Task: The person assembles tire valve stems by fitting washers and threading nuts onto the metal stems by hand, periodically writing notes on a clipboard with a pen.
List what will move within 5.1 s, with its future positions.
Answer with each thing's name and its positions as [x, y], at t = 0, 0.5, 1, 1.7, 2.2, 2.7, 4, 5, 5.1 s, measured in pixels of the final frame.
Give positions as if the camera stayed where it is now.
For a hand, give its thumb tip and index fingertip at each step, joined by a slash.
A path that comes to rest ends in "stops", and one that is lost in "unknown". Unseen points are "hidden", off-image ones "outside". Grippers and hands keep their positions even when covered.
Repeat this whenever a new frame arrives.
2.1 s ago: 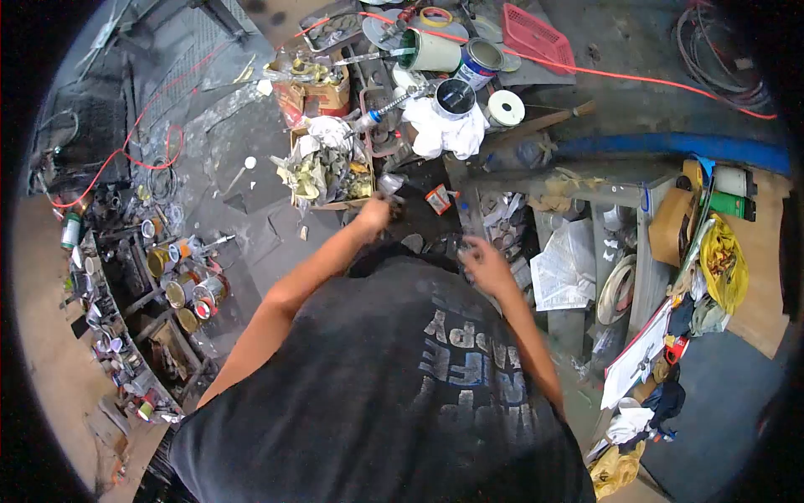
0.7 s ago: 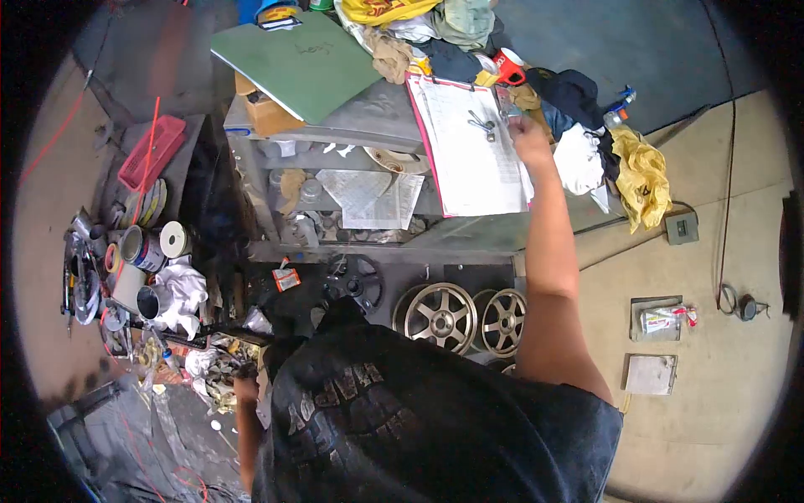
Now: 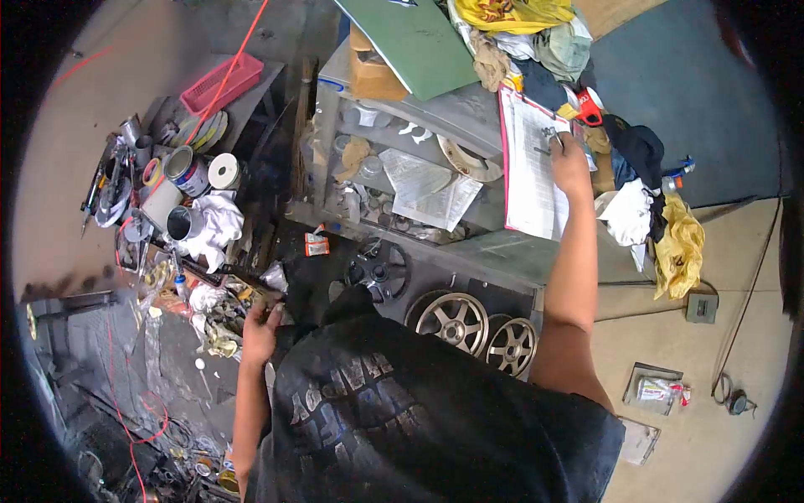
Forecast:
bunch of bent metal valve stems: [553, 136] [543, 144] [418, 188] [304, 331] [274, 338] [271, 308] [264, 318] [223, 319] [222, 312]
left hand: [280, 308]/[281, 299] [298, 298]/[300, 286] [329, 264]/[332, 250] [283, 342]/[280, 330] [257, 346]/[248, 338] [257, 324]/[246, 317] [245, 340]/[234, 340] [205, 330]/[208, 333] [202, 326]/[207, 329]
right hand: [553, 142]/[554, 141] [547, 157]/[549, 144] [429, 202]/[430, 192] [293, 322]/[293, 337] [258, 322]/[261, 343] [253, 280]/[251, 302] [248, 312]/[258, 319] [212, 314]/[220, 320] [212, 307]/[220, 311]

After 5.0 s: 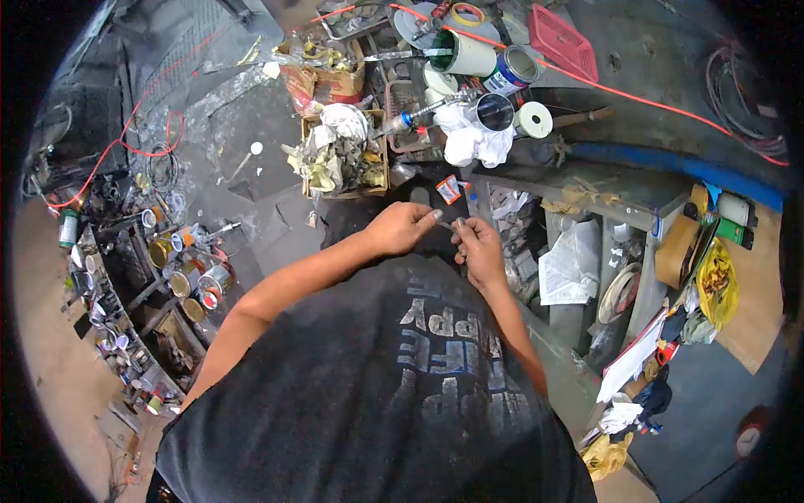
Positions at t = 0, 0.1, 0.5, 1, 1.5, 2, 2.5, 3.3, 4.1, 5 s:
bunch of bent metal valve stems: [455, 231] [460, 224] [487, 203] [459, 197] [331, 231] [239, 303] [205, 317] [184, 301] [186, 298] [187, 294]
bunch of chrome valve stems: hidden hidden hidden [413, 206] [327, 266] [223, 314] [206, 331] [180, 319] stops
left hand: [437, 222]/[426, 220] [444, 219]/[433, 218] [418, 167]/[419, 187] [385, 171]/[415, 174] [289, 257]/[319, 237] [218, 317]/[208, 309] [199, 333]/[191, 330] [182, 331]/[172, 328] stops
right hand: [459, 221]/[458, 232] [466, 217]/[465, 226] [488, 192]/[488, 202] [457, 192]/[453, 200] [308, 208]/[311, 224] [228, 302]/[223, 294] [211, 326]/[201, 318] [180, 310]/[176, 300] [182, 308]/[179, 297] [183, 304]/[179, 293]

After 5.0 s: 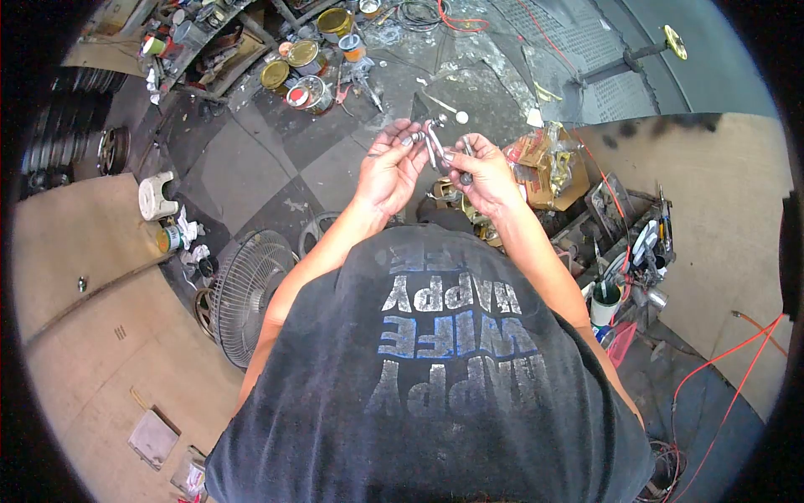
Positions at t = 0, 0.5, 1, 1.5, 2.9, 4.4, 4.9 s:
bunch of bent metal valve stems: [466, 163] [464, 162] [465, 163] [468, 165] [475, 155] [461, 147] [470, 172]
bunch of chrome valve stems: [428, 142] [427, 138] [426, 139] [426, 140] [430, 150] [437, 164] [437, 147]
left hand: [405, 138]/[406, 120] [406, 136]/[406, 117] [405, 136]/[404, 116] [404, 139]/[404, 115] [414, 142]/[418, 123] [416, 140]/[429, 134] [421, 130]/[431, 121]
right hand: [450, 155]/[458, 145] [445, 156]/[457, 144] [461, 142]/[461, 142] [470, 137]/[457, 143] [481, 143]/[476, 139] [457, 154]/[457, 149] [471, 153]/[467, 157]

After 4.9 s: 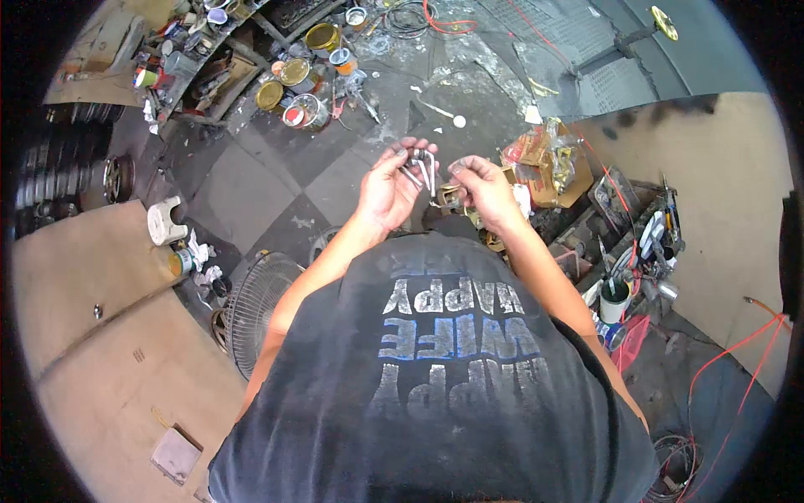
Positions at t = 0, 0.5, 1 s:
bunch of bent metal valve stems: [457, 189] [453, 180] [398, 165]
bunch of chrome valve stems: [421, 167] [416, 170] [367, 183]
left hand: [403, 151]/[413, 142] [412, 153]/[417, 141] [377, 177]/[381, 174]
right hand: [456, 169]/[453, 172] [441, 183]/[443, 180] [394, 148]/[384, 151]

